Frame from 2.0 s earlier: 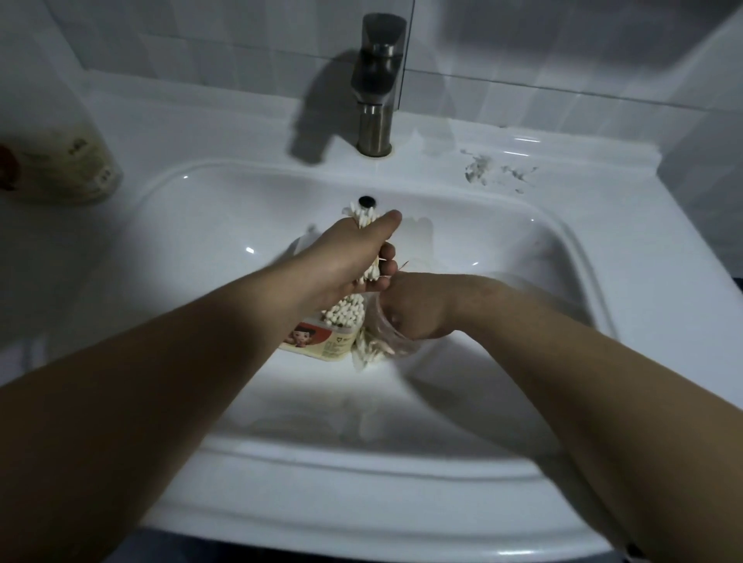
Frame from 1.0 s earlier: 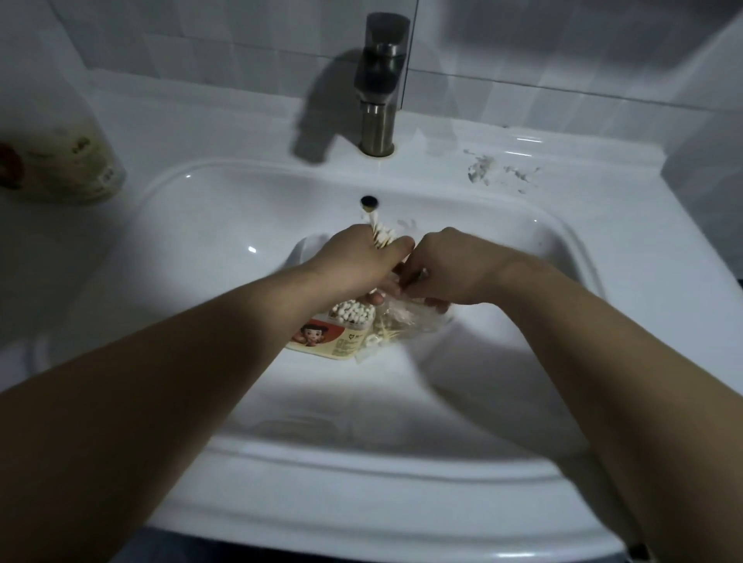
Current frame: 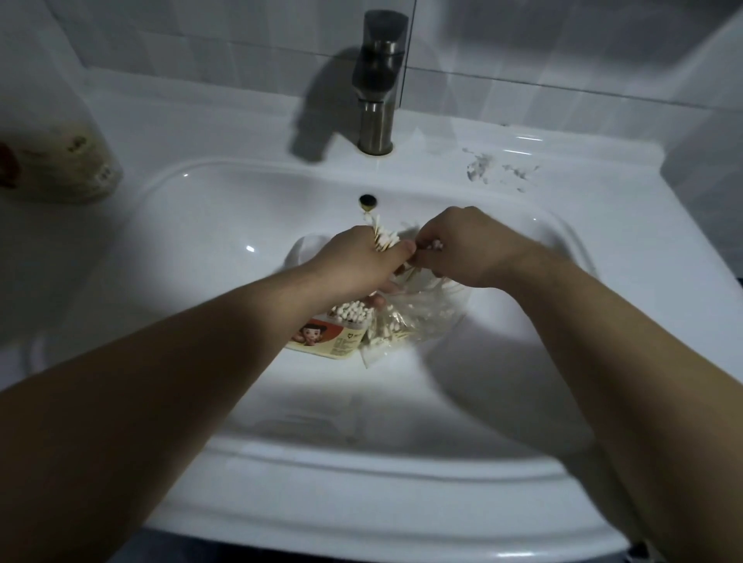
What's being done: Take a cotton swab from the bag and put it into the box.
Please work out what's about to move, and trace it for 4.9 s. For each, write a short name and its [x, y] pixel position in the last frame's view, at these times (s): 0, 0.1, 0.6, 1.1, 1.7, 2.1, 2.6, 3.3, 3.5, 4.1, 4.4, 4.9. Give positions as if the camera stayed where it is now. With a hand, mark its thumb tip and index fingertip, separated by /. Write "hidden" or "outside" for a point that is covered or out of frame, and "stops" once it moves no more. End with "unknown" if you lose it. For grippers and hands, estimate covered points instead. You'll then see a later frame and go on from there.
large bundle of cotton swabs: [382, 246] [383, 245] [374, 242] [382, 232] [400, 248] [392, 236] [356, 219] [361, 222] [362, 217] [348, 209] [341, 204] [352, 212]
clear plastic bag: [413, 311] [413, 310] [417, 293] [417, 295] [421, 298] [420, 295] [421, 301] stops
small bunch of cotton swabs: [425, 252] [426, 252] [440, 263] [428, 252] [425, 224] [422, 204] [417, 198] [419, 189] [417, 188] [398, 190] [388, 201] [393, 212]
left hand: [411, 240]/[403, 256] [411, 240]/[404, 254] [404, 229]/[402, 251] [423, 229]/[410, 250] [412, 261]/[427, 257] [411, 243]/[407, 256] [388, 227]/[390, 215] [389, 228]/[391, 214] [387, 226]/[393, 210] [381, 183]/[385, 192] [366, 175]/[374, 189] [380, 194]/[388, 207]
right hand: [408, 252]/[414, 262] [409, 252]/[413, 261] [419, 229]/[426, 243] [420, 210]/[425, 227] [417, 206]/[421, 228] [428, 199]/[431, 218] [431, 186]/[436, 205] [435, 178]/[434, 189] [430, 178]/[430, 189] [405, 194]/[393, 186] [399, 206]/[398, 234] [392, 219]/[401, 243]

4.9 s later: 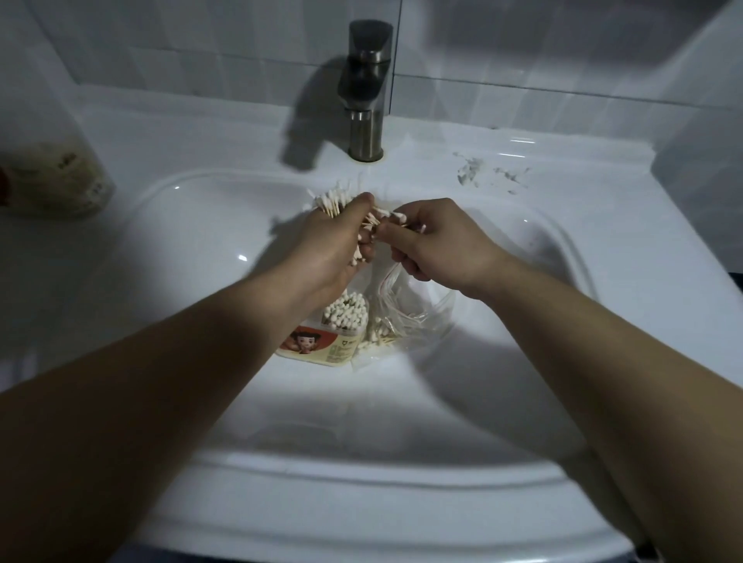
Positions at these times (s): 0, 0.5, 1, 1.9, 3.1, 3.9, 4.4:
large bundle of cotton swabs: [342, 219] [338, 212] [335, 215] [311, 209] [319, 207] [328, 210] [364, 232]
small bunch of cotton swabs: [383, 218] [381, 227] [373, 239] [381, 229] [385, 212] [387, 249] hidden
left hand: [370, 200]/[378, 213] [364, 195]/[381, 205] [356, 195]/[370, 202] [333, 186]/[342, 191] [342, 190]/[347, 204] [352, 187]/[358, 206] [403, 242]/[392, 238]
right hand: [382, 226]/[392, 249] [376, 238]/[392, 263] [377, 243]/[386, 267] [393, 238]/[405, 260] [395, 217]/[395, 242] [391, 225]/[383, 244] [408, 213]/[392, 210]

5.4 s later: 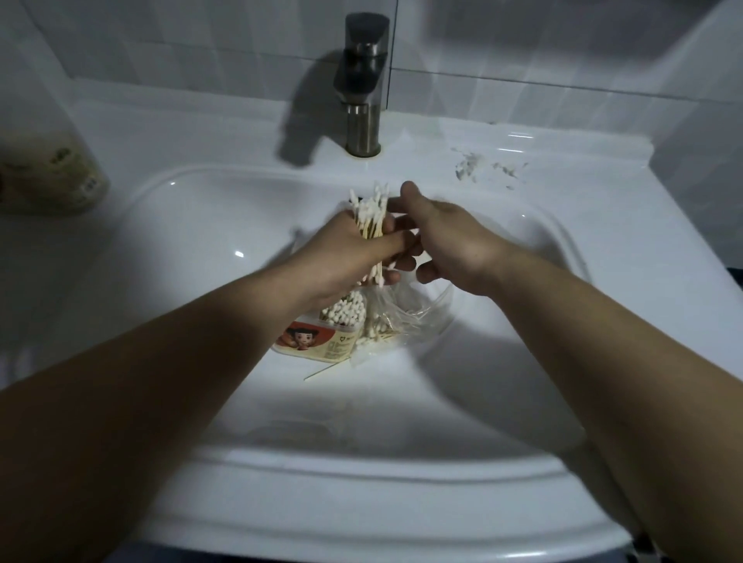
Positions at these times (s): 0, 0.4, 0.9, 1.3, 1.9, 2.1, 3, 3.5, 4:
large bundle of cotton swabs: [370, 234] [360, 227] [361, 229] [363, 231] [375, 250] [376, 249] [372, 242] [380, 245] [363, 225]
clear plastic bag: [405, 312] [405, 312] [382, 326] [385, 325] [394, 313] [396, 308] [401, 296] [403, 294] [403, 290]
small bunch of cotton swabs: hidden hidden hidden hidden hidden hidden [422, 235] [410, 226] [407, 224]
left hand: [409, 233]/[409, 235] [389, 216]/[381, 229] [390, 218]/[379, 232] [392, 225]/[384, 243] [399, 250]/[388, 268] [393, 250]/[381, 263] [399, 239]/[384, 265] [400, 246]/[383, 269] [397, 212]/[387, 246]
right hand: [406, 181]/[382, 226] [414, 271]/[415, 293] [384, 328]/[392, 330] [405, 318]/[409, 329] [416, 292]/[409, 295] [426, 284]/[410, 284] [421, 245]/[405, 255] [411, 226]/[413, 246] [409, 205]/[408, 234]

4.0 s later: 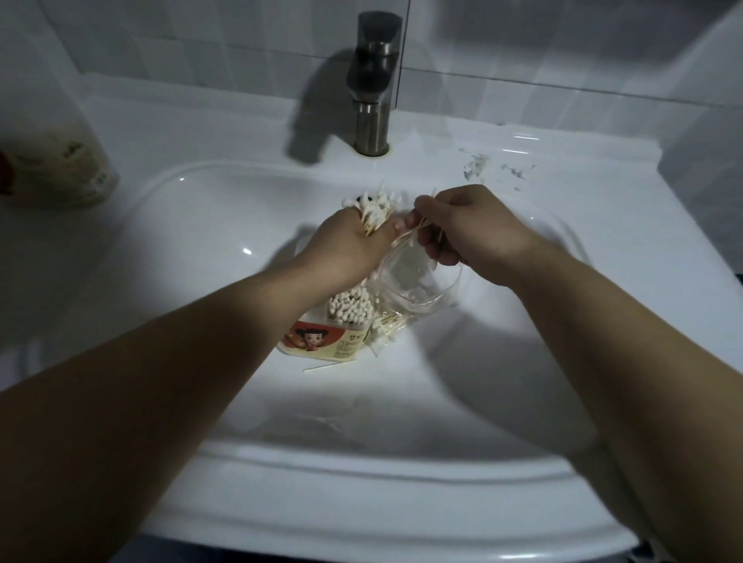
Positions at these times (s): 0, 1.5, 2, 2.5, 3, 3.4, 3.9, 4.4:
large bundle of cotton swabs: [371, 224] [372, 246] [371, 243] [371, 243] [372, 248] [373, 248] [323, 235] [307, 239]
clear plastic bag: [411, 289] [397, 323] stops
left hand: [406, 211]/[395, 245] [407, 240]/[405, 256] [396, 239]/[404, 242] [392, 245]/[408, 241] [396, 256]/[413, 252] [389, 266]/[409, 255] [354, 216]/[352, 229] [338, 227]/[334, 242]
right hand: [417, 205]/[416, 233] [394, 206]/[368, 208] [362, 291]/[369, 189] [359, 288]/[364, 194] [358, 295]/[358, 194] [349, 304]/[350, 209] [352, 287]/[363, 226] [337, 379]/[343, 376]

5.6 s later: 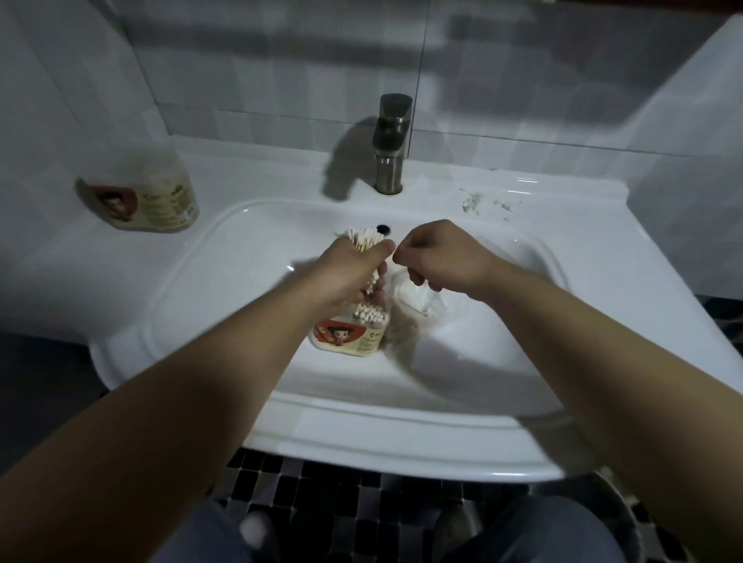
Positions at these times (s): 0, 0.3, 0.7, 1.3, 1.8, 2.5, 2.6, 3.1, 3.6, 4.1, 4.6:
large bundle of cotton swabs: [368, 254] [380, 246] [382, 252] [382, 258] [387, 263] [398, 269] [395, 267] [383, 260] [384, 247] [359, 229] [384, 248]
clear plastic bag: [414, 310] [410, 313] [412, 314] [395, 325] [400, 327] [413, 315] [413, 311] [415, 302] stops
small bunch of cotton swabs: hidden hidden hidden hidden hidden hidden hidden [418, 254] [415, 251] [410, 258] [420, 237]
left hand: [392, 242]/[389, 259] [405, 238]/[400, 250] [403, 247]/[400, 265] [403, 254]/[397, 268] [406, 265]/[400, 281] [403, 288]/[396, 289] [398, 288]/[388, 287] [413, 269]/[390, 279] [414, 237]/[409, 251] [372, 208]/[379, 218] [403, 234]/[413, 240]
right hand: [405, 257]/[406, 270] [428, 302]/[428, 316] [426, 307]/[396, 291] [412, 326]/[411, 331] [418, 313]/[428, 320] [418, 292]/[423, 302] [425, 287]/[426, 299] [420, 266]/[420, 275] [405, 262]/[402, 276] [408, 272]/[412, 286] [414, 239]/[418, 260]

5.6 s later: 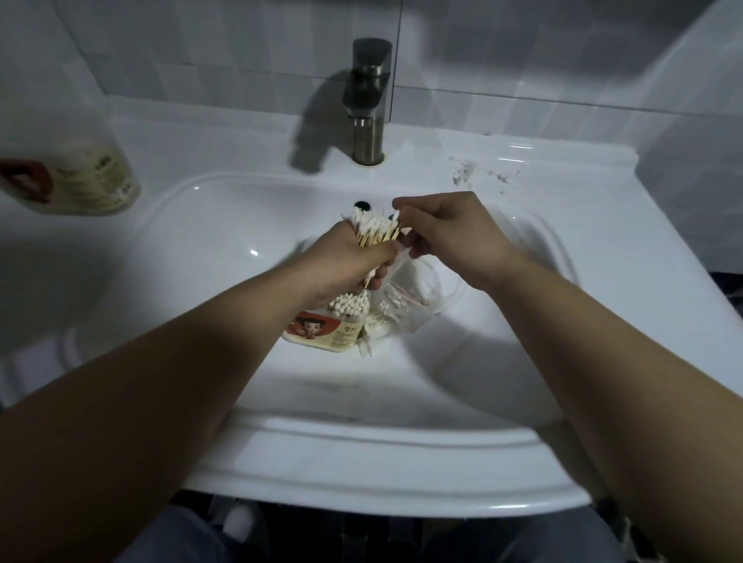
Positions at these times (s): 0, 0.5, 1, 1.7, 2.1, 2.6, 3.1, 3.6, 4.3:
large bundle of cotton swabs: [374, 240] [364, 243] [364, 236] [365, 238] [372, 242] [375, 245] [375, 248] [354, 227] [339, 228]
clear plastic bag: [406, 298] [406, 298] [397, 304] [379, 319] [380, 319] [390, 313] [401, 305] [395, 308] [395, 308]
small bunch of cotton swabs: hidden hidden hidden hidden hidden [404, 287] [411, 263] [401, 212] hidden
left hand: [397, 245]/[396, 251] [395, 235]/[399, 242] [389, 223]/[390, 232] [390, 230]/[392, 240] [395, 244]/[398, 252] [394, 254]/[393, 264] [396, 255]/[389, 268] [390, 219]/[385, 227] [365, 206]/[367, 215]
right hand: [402, 216]/[391, 223] [406, 248]/[366, 207] [424, 292]/[417, 304] [395, 319]/[404, 321] [399, 307]/[414, 312] [410, 288]/[410, 303] [420, 264]/[399, 268] [397, 233]/[388, 235] [358, 268]/[364, 195]

